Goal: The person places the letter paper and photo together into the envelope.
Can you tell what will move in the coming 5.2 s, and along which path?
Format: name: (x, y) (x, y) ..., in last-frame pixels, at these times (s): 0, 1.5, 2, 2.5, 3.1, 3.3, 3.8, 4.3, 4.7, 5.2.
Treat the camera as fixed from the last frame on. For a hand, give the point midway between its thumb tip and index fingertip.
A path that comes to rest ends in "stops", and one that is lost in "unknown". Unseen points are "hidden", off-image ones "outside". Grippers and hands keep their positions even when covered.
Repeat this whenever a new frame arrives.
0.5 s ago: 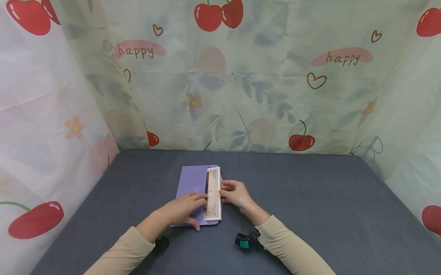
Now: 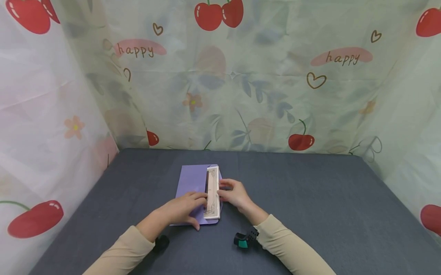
right hand: (218, 185) (213, 188) (212, 188) (211, 188) stops

